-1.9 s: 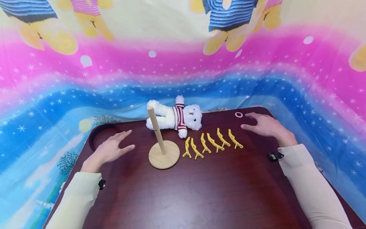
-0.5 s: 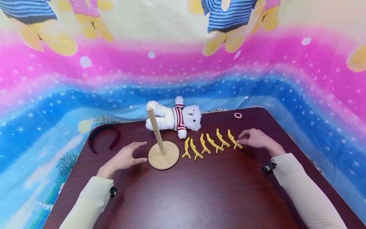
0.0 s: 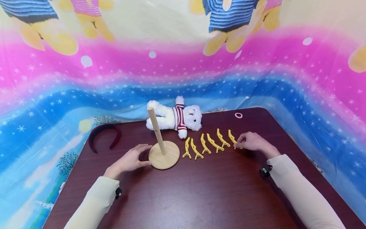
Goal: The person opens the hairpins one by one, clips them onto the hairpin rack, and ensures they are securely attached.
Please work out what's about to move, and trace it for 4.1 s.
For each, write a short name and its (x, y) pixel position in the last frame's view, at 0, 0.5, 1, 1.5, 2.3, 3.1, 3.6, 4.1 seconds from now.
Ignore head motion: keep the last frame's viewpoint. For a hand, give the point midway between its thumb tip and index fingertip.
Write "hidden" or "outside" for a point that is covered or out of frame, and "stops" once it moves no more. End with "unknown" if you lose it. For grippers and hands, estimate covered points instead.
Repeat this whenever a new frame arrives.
yellow hair clip: (233, 139) (234, 139) (235, 138) (235, 138) (231, 133) (213, 134) (202, 136) (191, 140)
left hand: (153, 155) (156, 157) (159, 159) stops
right hand: (238, 145) (239, 147) (242, 147) (244, 147) (239, 137) (223, 137) (213, 140) (203, 142)

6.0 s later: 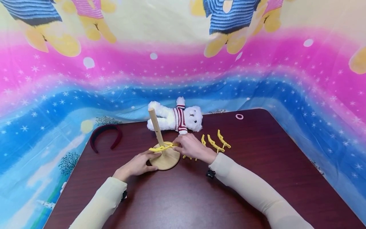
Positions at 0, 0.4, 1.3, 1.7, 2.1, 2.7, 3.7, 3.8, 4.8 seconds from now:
right hand: (174, 147) (173, 147) (174, 146) (177, 146) (185, 144) (200, 141) (223, 139) (225, 140) (230, 145)

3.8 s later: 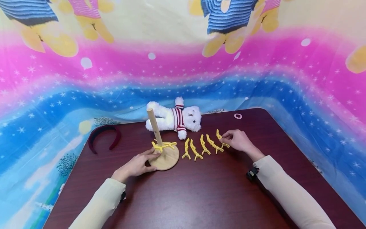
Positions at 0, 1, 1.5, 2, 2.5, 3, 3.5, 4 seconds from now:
yellow hair clip: (221, 139) (221, 138) (221, 138) (223, 137) (222, 134) (214, 133) (204, 134) (195, 136)
right hand: (224, 140) (229, 145) (229, 145) (231, 142) (231, 138) (224, 137) (214, 138) (206, 140)

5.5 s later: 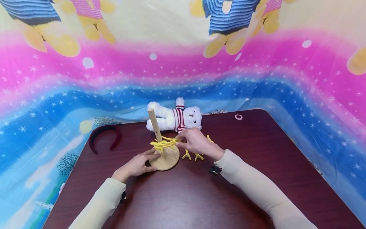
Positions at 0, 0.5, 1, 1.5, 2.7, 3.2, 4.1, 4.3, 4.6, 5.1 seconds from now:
yellow hair clip: (209, 139) (209, 139) (209, 139) (209, 139) (209, 139) (209, 139) (209, 139) (214, 145) stops
right hand: (177, 143) (173, 143) (174, 141) (174, 141) (191, 138) (201, 138) (218, 146) (219, 148) (220, 150) (221, 151)

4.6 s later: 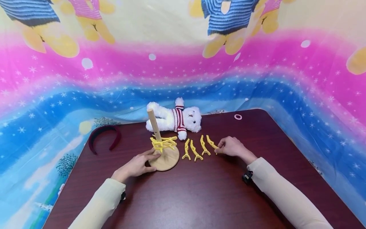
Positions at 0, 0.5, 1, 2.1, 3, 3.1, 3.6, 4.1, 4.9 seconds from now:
yellow hair clip: (213, 144) (212, 144) (213, 142) (206, 135) (186, 133) (184, 134) (175, 136) (166, 137) (159, 137)
right hand: (219, 150) (221, 151) (222, 148) (215, 138) (199, 136) (197, 136) (188, 138) (178, 138) (171, 137)

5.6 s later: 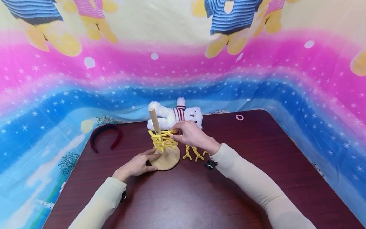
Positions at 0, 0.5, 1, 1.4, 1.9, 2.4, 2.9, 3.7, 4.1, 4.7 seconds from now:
yellow hair clip: (205, 153) (205, 153) (205, 153) (205, 153) (205, 153) (205, 153) (204, 145) (206, 144) (207, 144) (209, 141)
right hand: (172, 134) (173, 135) (183, 133) (193, 134) (203, 139) (208, 147) (208, 153) (214, 152) (215, 151) (217, 145)

